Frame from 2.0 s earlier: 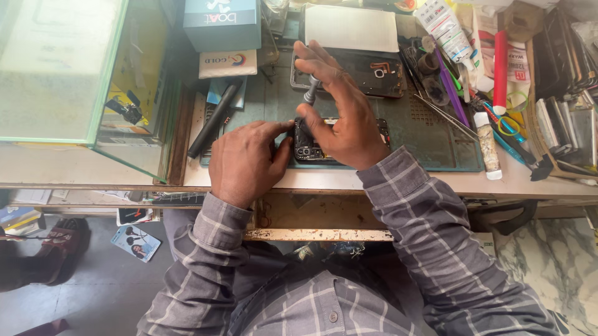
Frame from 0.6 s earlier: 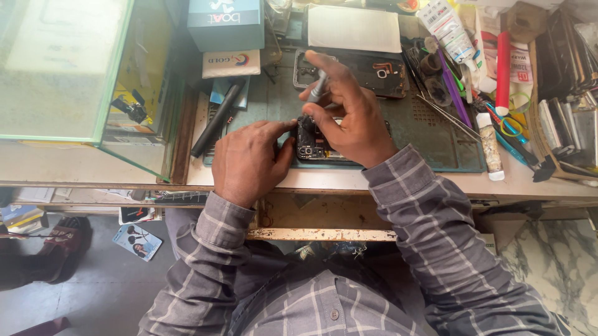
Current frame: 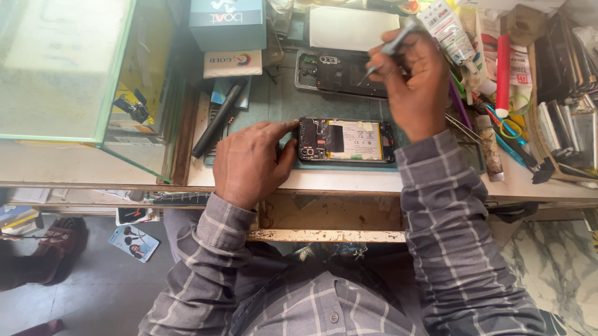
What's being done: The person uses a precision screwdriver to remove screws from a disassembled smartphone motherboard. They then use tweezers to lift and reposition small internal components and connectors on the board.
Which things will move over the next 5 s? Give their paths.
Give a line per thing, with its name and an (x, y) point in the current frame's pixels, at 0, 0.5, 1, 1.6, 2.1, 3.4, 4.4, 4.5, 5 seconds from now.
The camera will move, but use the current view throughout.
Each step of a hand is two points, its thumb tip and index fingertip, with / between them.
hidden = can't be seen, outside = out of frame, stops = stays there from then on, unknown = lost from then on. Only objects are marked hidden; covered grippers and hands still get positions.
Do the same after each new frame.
grey precision screwdriver: (392, 46) (408, 45) (350, 80) (343, 96) (342, 105) (345, 109) (337, 106) stops
left hand: (292, 141)/(294, 122) (293, 141)/(295, 122) (293, 141)/(294, 122) (320, 169)/(296, 109) (314, 166)/(298, 113) (314, 162)/(299, 117) stops
right hand: (377, 55)/(389, 36) (398, 44)/(406, 39) (330, 100)/(359, 41) (327, 113)/(336, 71) (326, 118)/(332, 83) (327, 123)/(321, 83) (326, 122)/(319, 83) (351, 119)/(316, 79) (335, 119)/(319, 76)

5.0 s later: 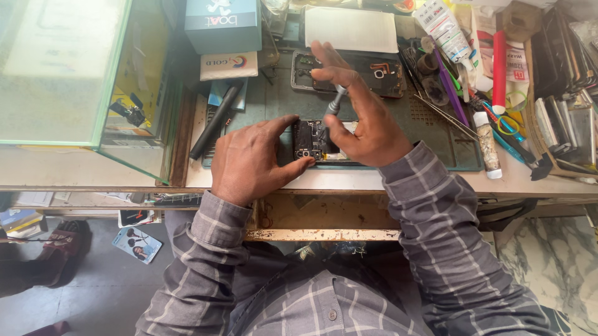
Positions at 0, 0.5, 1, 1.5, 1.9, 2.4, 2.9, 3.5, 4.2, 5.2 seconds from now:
grey precision screwdriver: (334, 105) (337, 109) (341, 122) (342, 119) (340, 118) (334, 123) (342, 110) (338, 106) (409, 48) (343, 121)
right hand: (330, 118)/(314, 76) (324, 124)/(313, 88) (326, 143)/(324, 110) (322, 134)/(315, 92) (330, 127)/(315, 90) (324, 137)/(316, 100) (325, 134)/(330, 69) (335, 121)/(329, 70) (402, 43)/(412, 37) (326, 129)/(330, 129)

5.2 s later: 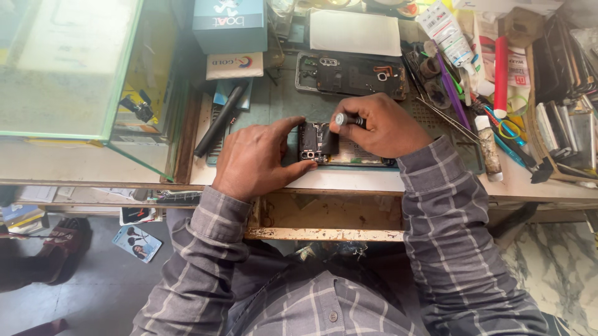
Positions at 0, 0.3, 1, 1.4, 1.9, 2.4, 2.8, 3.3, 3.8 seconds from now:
grey precision screwdriver: (349, 119) (344, 114) (354, 110) (347, 89) (327, 90) (321, 94) (314, 98) (326, 95) (322, 94)
left hand: (312, 165)/(299, 116) (311, 163)/(299, 117) (315, 164)/(288, 150) (313, 159)/(291, 147) stops
right hand: (332, 128)/(336, 128) (326, 120)/(333, 123) (341, 115)/(343, 110) (330, 100)/(337, 81) (316, 104)/(325, 65) (306, 110)/(315, 70) (300, 121)/(306, 76) (309, 108)/(316, 66) (309, 105)/(308, 62)

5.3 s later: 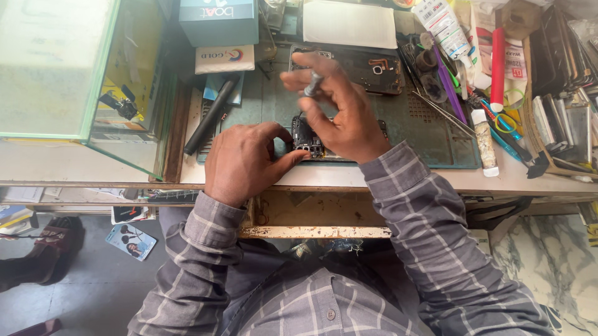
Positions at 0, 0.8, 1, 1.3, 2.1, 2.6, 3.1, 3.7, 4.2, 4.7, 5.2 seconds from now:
grey precision screwdriver: (311, 88) (318, 88) (317, 85) (317, 86) (322, 85) (320, 88) (316, 93) (320, 83) (390, 42) (407, 40) (414, 42)
right hand: (300, 101)/(299, 56) (312, 105)/(307, 52) (307, 101)/(305, 53) (311, 102)/(307, 53) (318, 96)/(324, 43) (318, 103)/(316, 50) (306, 112)/(309, 64) (317, 101)/(322, 46) (373, 54)/outside (393, 37)/(402, 35) (412, 34)/(404, 36)

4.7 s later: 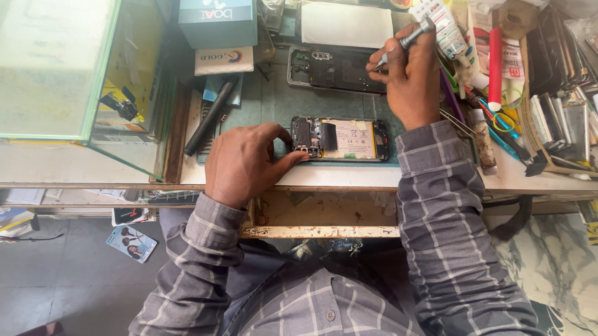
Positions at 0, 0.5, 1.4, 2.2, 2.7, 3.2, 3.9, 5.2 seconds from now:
grey precision screwdriver: (405, 42) (412, 44) (391, 63) (363, 65) (342, 109) (328, 132) (347, 110) (373, 124)
black motherboard cover plate: (310, 135) (310, 135) (358, 73) (333, 71) stops
left hand: (304, 155)/(284, 143) (304, 152)/(284, 142) (303, 145)/(284, 140) (292, 142)/(282, 139) (289, 142)/(283, 138) (287, 144)/(282, 138) (289, 146)/(283, 138) (295, 147)/(283, 138)
right hand: (391, 39)/(399, 36) (409, 36)/(402, 37) (358, 67)/(362, 57) (360, 72)/(345, 53) (332, 115)/(329, 115) (321, 138)/(316, 126) (337, 113)/(333, 108) (359, 148)/(353, 141)

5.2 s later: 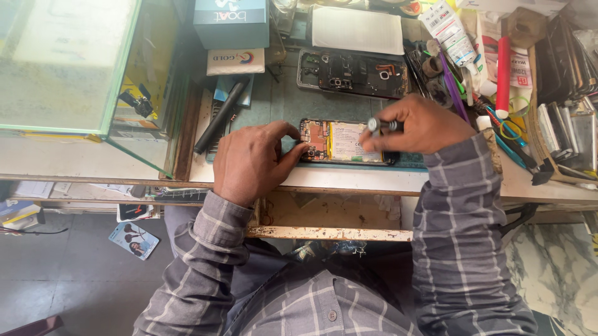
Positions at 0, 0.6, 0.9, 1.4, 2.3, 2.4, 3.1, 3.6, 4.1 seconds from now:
grey precision screwdriver: (383, 126) (374, 144) (379, 143) (388, 119) (399, 96) (399, 100) (381, 123) (377, 118) (384, 117)
white phone battery with yellow edge: (355, 142) (358, 140) (357, 142) (356, 132) (355, 117) (356, 120) (354, 134) (354, 139) (360, 141)
left hand: (305, 146)/(293, 138) (313, 156)/(294, 138) (312, 156)/(294, 138) (313, 155)/(294, 138) (311, 154)/(294, 138) (310, 154)/(294, 138) (311, 154)/(293, 139) (307, 144)/(292, 133) (317, 100)/(320, 107)
right hand: (369, 149)/(362, 142) (362, 162)/(364, 154) (365, 161)/(371, 152) (370, 141)/(377, 136) (372, 112)/(376, 104) (372, 119)/(376, 112) (366, 155)/(361, 135) (357, 144)/(354, 122) (366, 133)/(363, 122)

